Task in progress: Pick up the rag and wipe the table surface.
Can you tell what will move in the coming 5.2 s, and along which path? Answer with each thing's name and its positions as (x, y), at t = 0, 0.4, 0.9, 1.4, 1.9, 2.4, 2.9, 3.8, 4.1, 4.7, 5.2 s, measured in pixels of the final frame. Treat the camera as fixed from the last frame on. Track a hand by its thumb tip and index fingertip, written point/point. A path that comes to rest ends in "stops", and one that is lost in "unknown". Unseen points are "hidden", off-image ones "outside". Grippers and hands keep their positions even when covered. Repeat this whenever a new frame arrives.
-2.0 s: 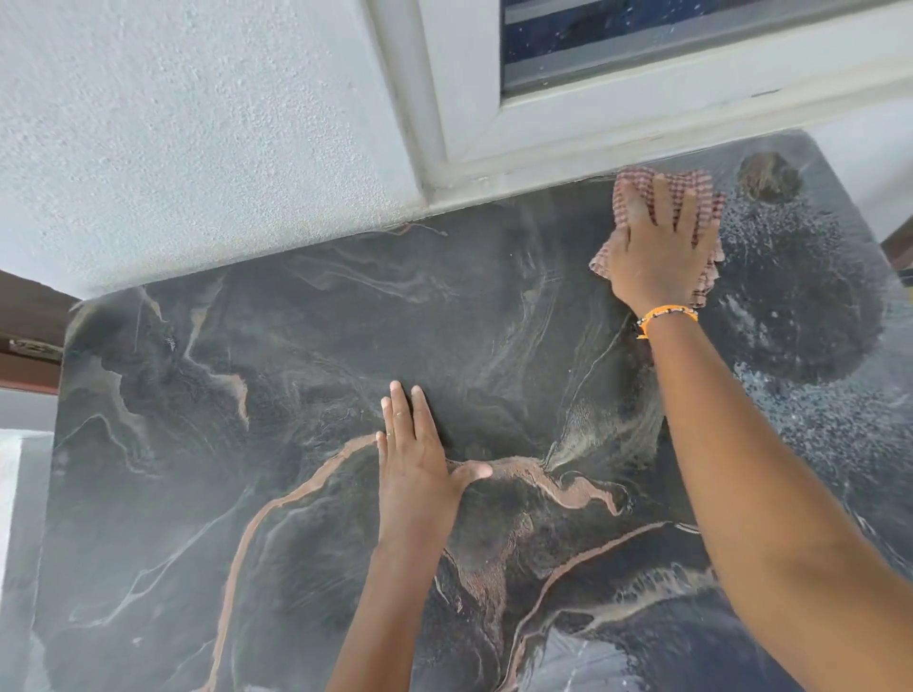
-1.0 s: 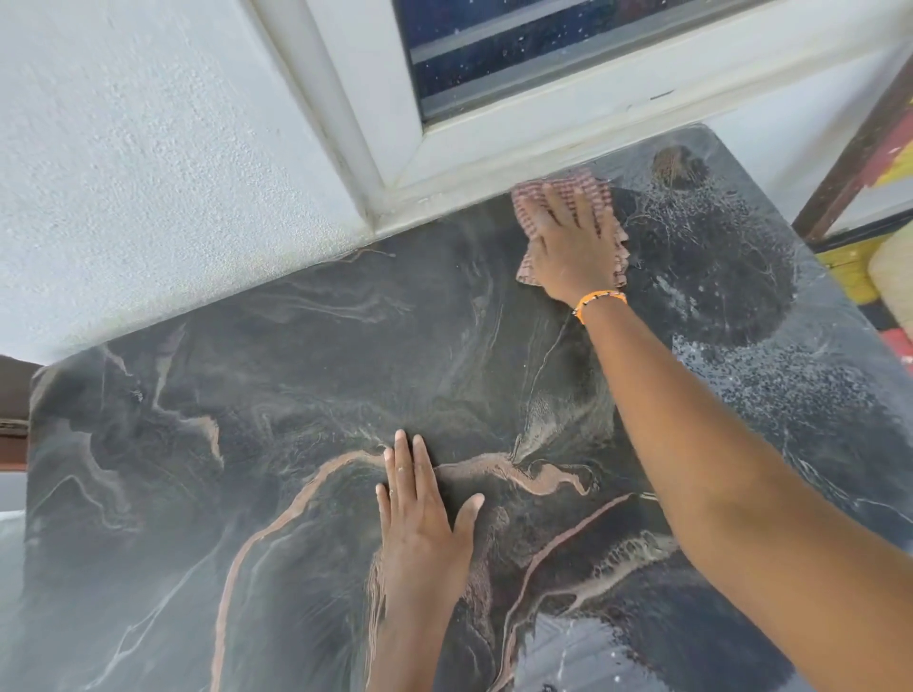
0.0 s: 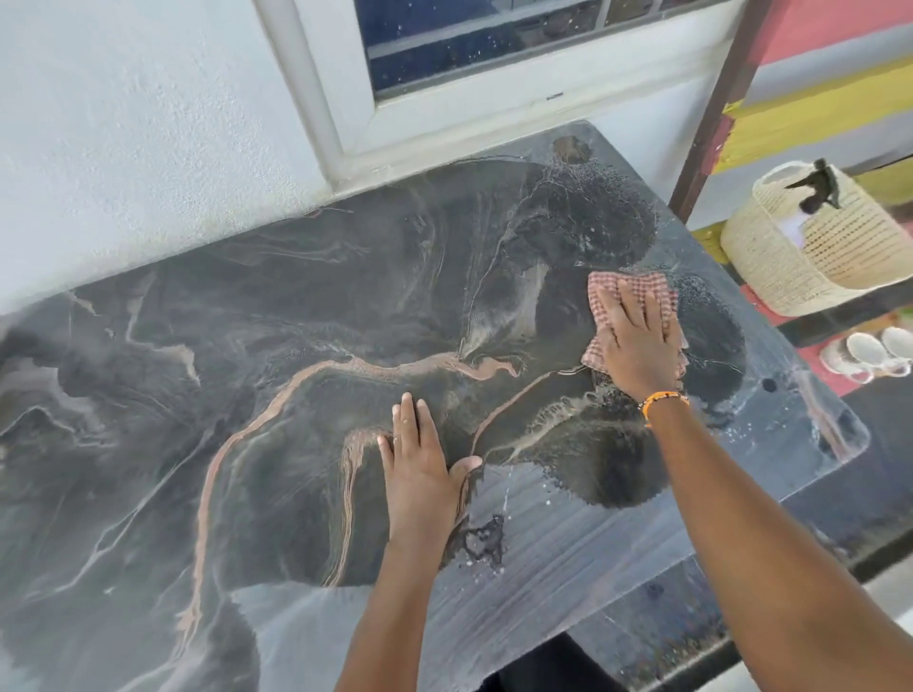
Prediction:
red checkered rag: (633, 317) (494, 381) (717, 293) (588, 261) (642, 260) (610, 169) (489, 190) (578, 223) (579, 154) (735, 304) (544, 383)
left hand: (476, 445)/(413, 395) (470, 448)/(412, 393) (596, 369)/(538, 308) (595, 352)/(529, 295) (599, 326)/(522, 279) (567, 290)/(496, 245) (563, 291)/(494, 243) (580, 296)/(514, 243) (608, 317)/(543, 263) (610, 334)/(554, 280) (550, 488)/(472, 424)
right hand: (606, 327)/(605, 288) (468, 410)/(443, 371) (695, 309)/(686, 276) (574, 289)/(549, 256) (612, 279)/(603, 242) (588, 182)/(580, 153) (469, 205)/(450, 180) (559, 245)/(537, 215) (556, 169)/(543, 143) (708, 319)/(696, 284) (520, 418)/(498, 373)

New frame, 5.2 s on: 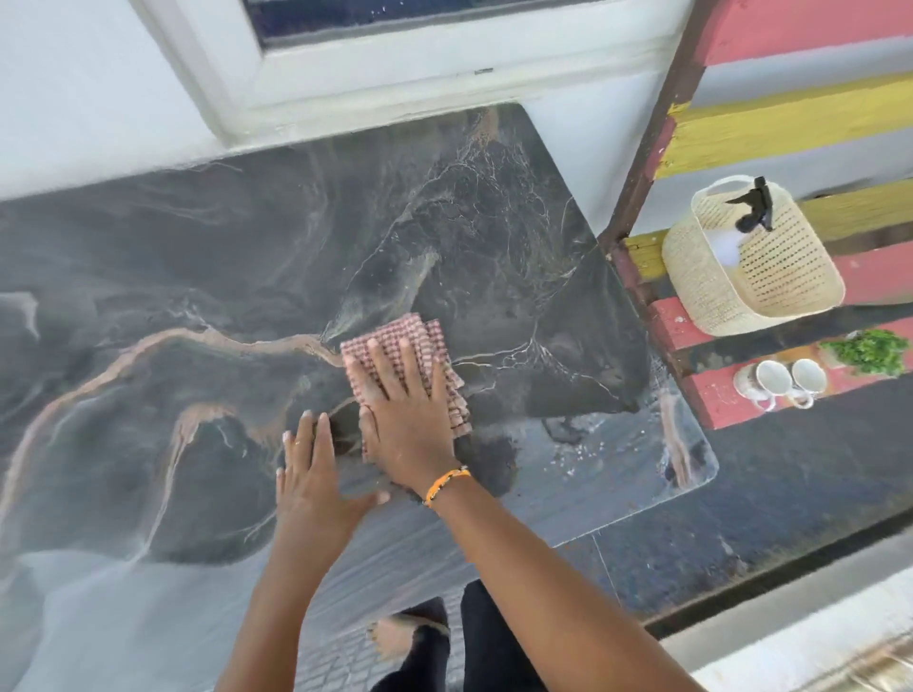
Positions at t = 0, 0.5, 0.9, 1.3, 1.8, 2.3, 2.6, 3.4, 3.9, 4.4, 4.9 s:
red checkered rag: (404, 378) (432, 391) (311, 439) (28, 437) (24, 501) outside outside outside outside outside (180, 610)
left hand: (385, 485)/(316, 412) (231, 589)/(152, 534) (146, 620)/(42, 582) (13, 622)/outside outside outside outside outside outside outside outside
right hand: (368, 411)/(357, 362) (407, 417)/(395, 369) (265, 465)/(272, 405) outside (22, 553)/outside outside outside outside outside outside (182, 660)/(149, 602)

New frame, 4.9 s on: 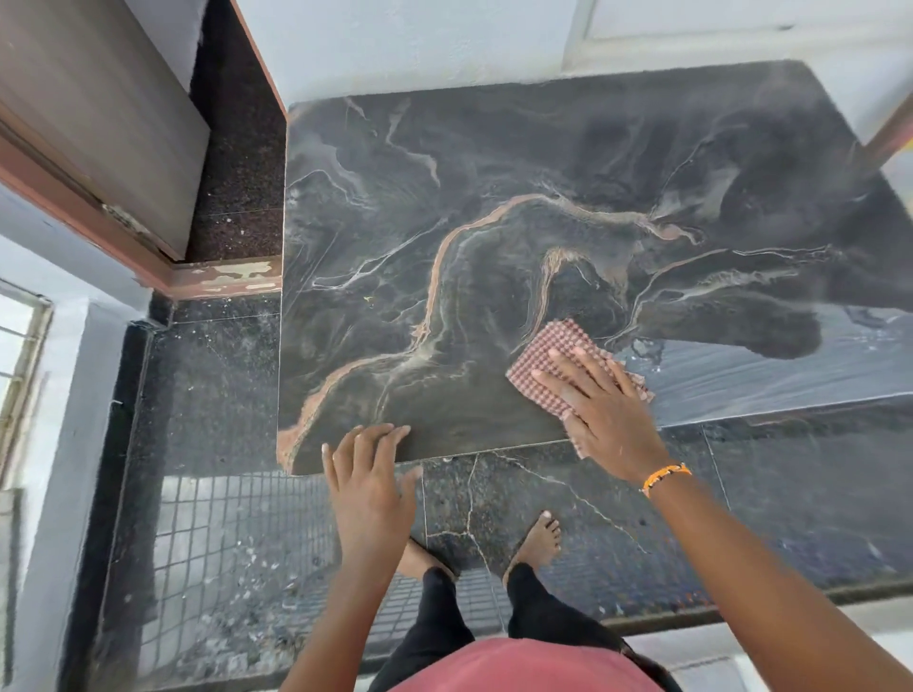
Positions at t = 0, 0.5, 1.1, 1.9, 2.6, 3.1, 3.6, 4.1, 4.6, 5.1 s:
red checkered rag: (571, 377) (622, 396) (614, 394) (696, 381) outside (814, 313) outside (847, 302) (901, 262) outside
left hand: (416, 479)/(404, 435) (433, 463)/(423, 401) (531, 460)/(534, 399) (645, 430)/(655, 341) (822, 400)/(851, 313) (835, 401)/(832, 285) (856, 402)/(879, 286) (872, 398)/(846, 286) outside outside
right hand: (569, 412)/(542, 370) (587, 421)/(601, 373) (627, 442)/(588, 401) (683, 410)/(676, 369) outside (811, 333)/(795, 302) outside (862, 327)/(838, 294) outside outside

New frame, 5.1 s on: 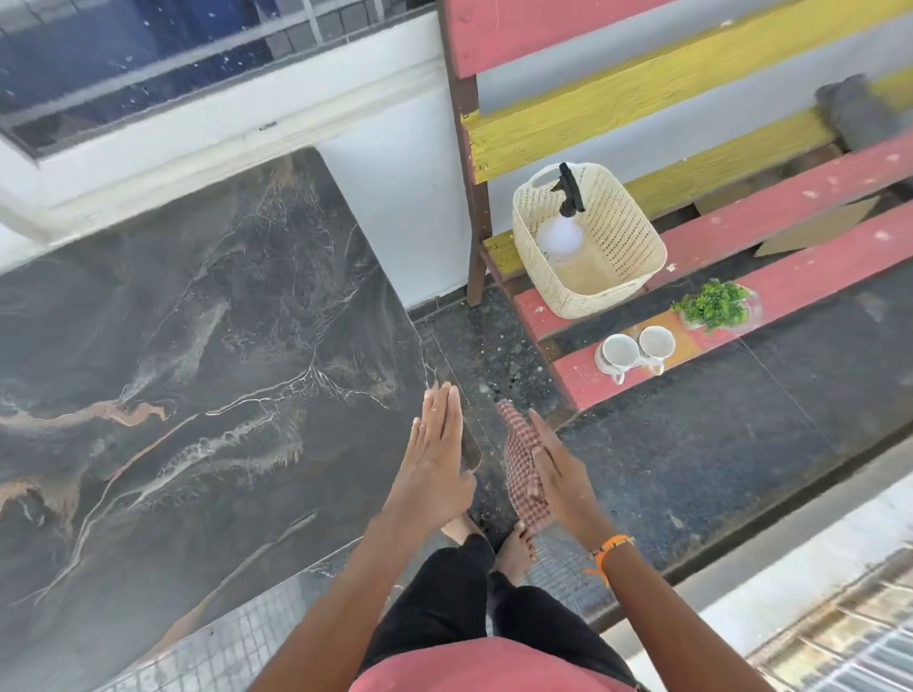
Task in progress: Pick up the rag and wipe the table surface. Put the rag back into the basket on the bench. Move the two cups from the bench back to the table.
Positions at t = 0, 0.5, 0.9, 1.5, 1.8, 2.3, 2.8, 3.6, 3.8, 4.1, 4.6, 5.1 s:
red checkered rag: (522, 464) (560, 322) (583, 298) (611, 238) (594, 257) (589, 274) (587, 279) (587, 279) (587, 279) (587, 279) (587, 279) hidden
white cup: (616, 355) (616, 355) (616, 355) (616, 355) (616, 355) (616, 355) (616, 355) (611, 347) (593, 337) (523, 326) (254, 468) outside
white cup: (653, 345) (653, 345) (653, 345) (653, 345) (653, 345) (653, 345) (653, 345) (655, 332) (638, 319) (575, 287) (337, 393) (84, 524)
left hand: (459, 460)/(451, 383) (538, 327)/(550, 348) (562, 295)/(561, 298) (589, 234)/(596, 242) (568, 255)/(552, 252) (593, 268)/(564, 259) (609, 330)/(609, 333) (611, 360)/(626, 356) (597, 354)/(615, 353) (537, 337)/(562, 340) (269, 496)/(304, 519) outside
right hand: (538, 447)/(532, 409) (592, 309)/(561, 296) (631, 232)/(603, 243) (644, 210)/(630, 194) (627, 223)/(621, 213) (615, 253)/(606, 244) (655, 289)/(654, 298) (658, 348)/(667, 356) (642, 335)/(653, 352) (585, 305)/(611, 329) (357, 403)/(383, 436) (109, 527)/(130, 560)

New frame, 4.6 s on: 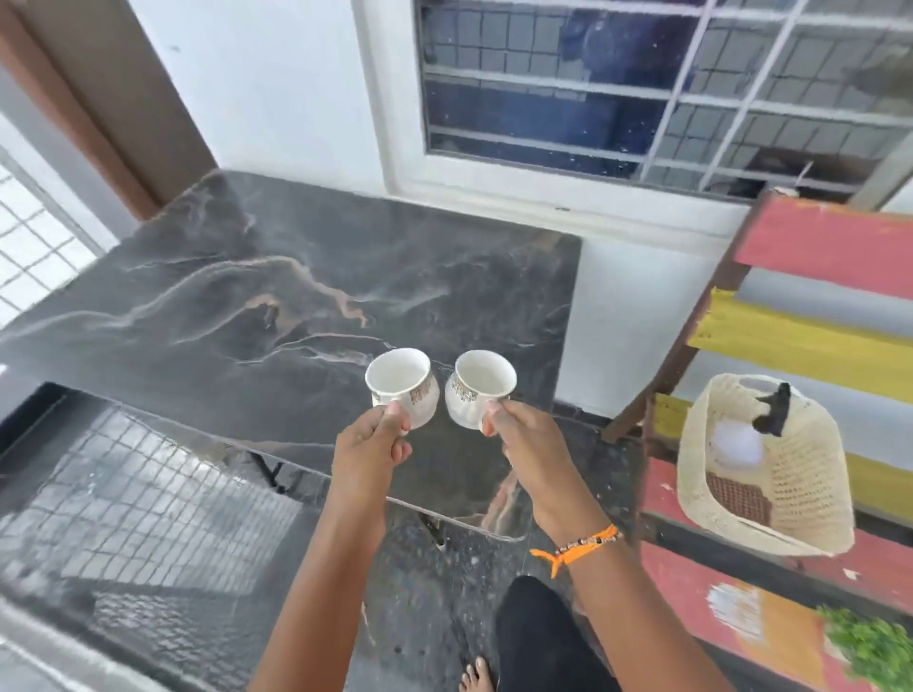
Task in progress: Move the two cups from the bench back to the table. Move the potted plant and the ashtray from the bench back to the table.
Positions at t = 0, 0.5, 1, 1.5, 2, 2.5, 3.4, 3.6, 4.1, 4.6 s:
white cup: (402, 385) (220, 355) (125, 272) (117, 215) (157, 186) (204, 178) (210, 172) (210, 172) (210, 172) hidden
white cup: (481, 387) (306, 341) (207, 257) (172, 223) (204, 197) (238, 182) stops
left hand: (397, 406)/(407, 435) (217, 371)/(221, 391) (114, 284)/(117, 303) (102, 222)/(92, 234) (144, 194)/(134, 200) (187, 182)/(189, 192) (186, 187)/(194, 194) (178, 199)/(184, 200) (184, 198)/(184, 197) (299, 296)/(300, 295)
right hand: (488, 403)/(488, 435) (310, 352)/(306, 376) (207, 265)/(196, 285) (163, 228)/(144, 240) (188, 195)/(188, 216) (225, 187)/(213, 191) (217, 183)/(220, 186) (207, 195)/(205, 193) (209, 211)/(208, 209) (328, 319)/(314, 304)

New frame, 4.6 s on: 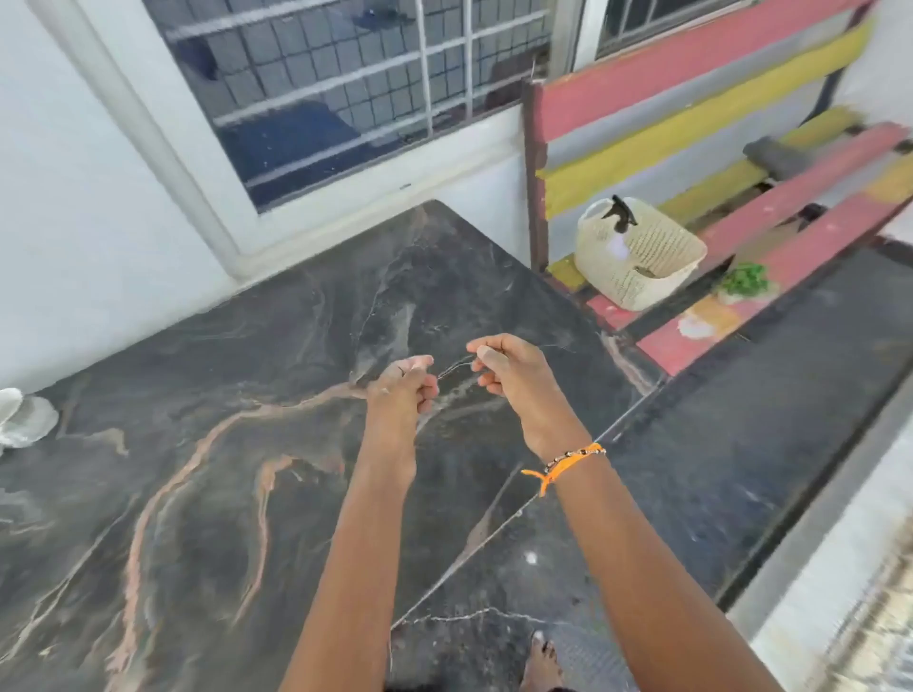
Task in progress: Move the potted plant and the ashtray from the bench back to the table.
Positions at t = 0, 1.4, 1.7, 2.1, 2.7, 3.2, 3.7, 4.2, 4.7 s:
small green potted plant: (742, 282) (742, 282) (742, 282) (742, 281) (746, 264) (719, 244) (615, 302) (503, 309) (416, 249)
clear glass ashtray: hidden (762, 273) (762, 273) (747, 290) (756, 284) (722, 270) (624, 302) (530, 303) (454, 250)
left hand: (425, 367)/(436, 360) (782, 250)/(775, 248) (764, 273)/(735, 274) (756, 283)/(726, 282) (753, 264)/(730, 269) (733, 248)/(706, 248) (632, 309)/(600, 305) (505, 314)/(492, 307) (446, 268)/(415, 250)
right hand: (482, 351)/(463, 350) (810, 245)/(802, 244) (793, 272)/(791, 261) (773, 291)/(767, 291) (770, 287)/(777, 288) (744, 274)/(757, 271) (653, 296)/(664, 295) (557, 292)/(565, 293) (472, 238)/(478, 243)

